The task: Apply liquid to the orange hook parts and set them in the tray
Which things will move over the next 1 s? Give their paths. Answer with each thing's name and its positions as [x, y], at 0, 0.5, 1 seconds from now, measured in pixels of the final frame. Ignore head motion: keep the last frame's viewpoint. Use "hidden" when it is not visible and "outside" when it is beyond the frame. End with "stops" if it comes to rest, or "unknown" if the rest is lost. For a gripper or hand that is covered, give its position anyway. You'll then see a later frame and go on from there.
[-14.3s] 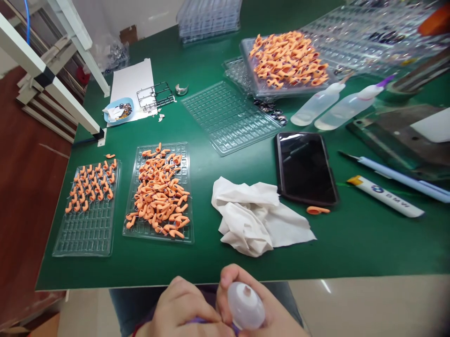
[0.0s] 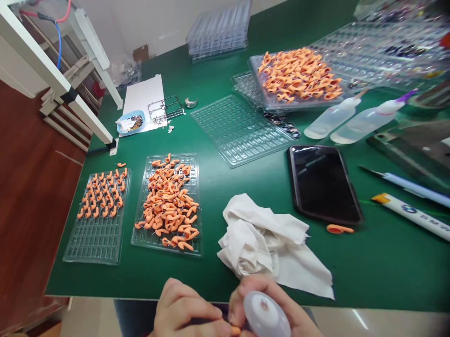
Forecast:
translucent squeeze bottle: hidden [256, 322] [308, 297]

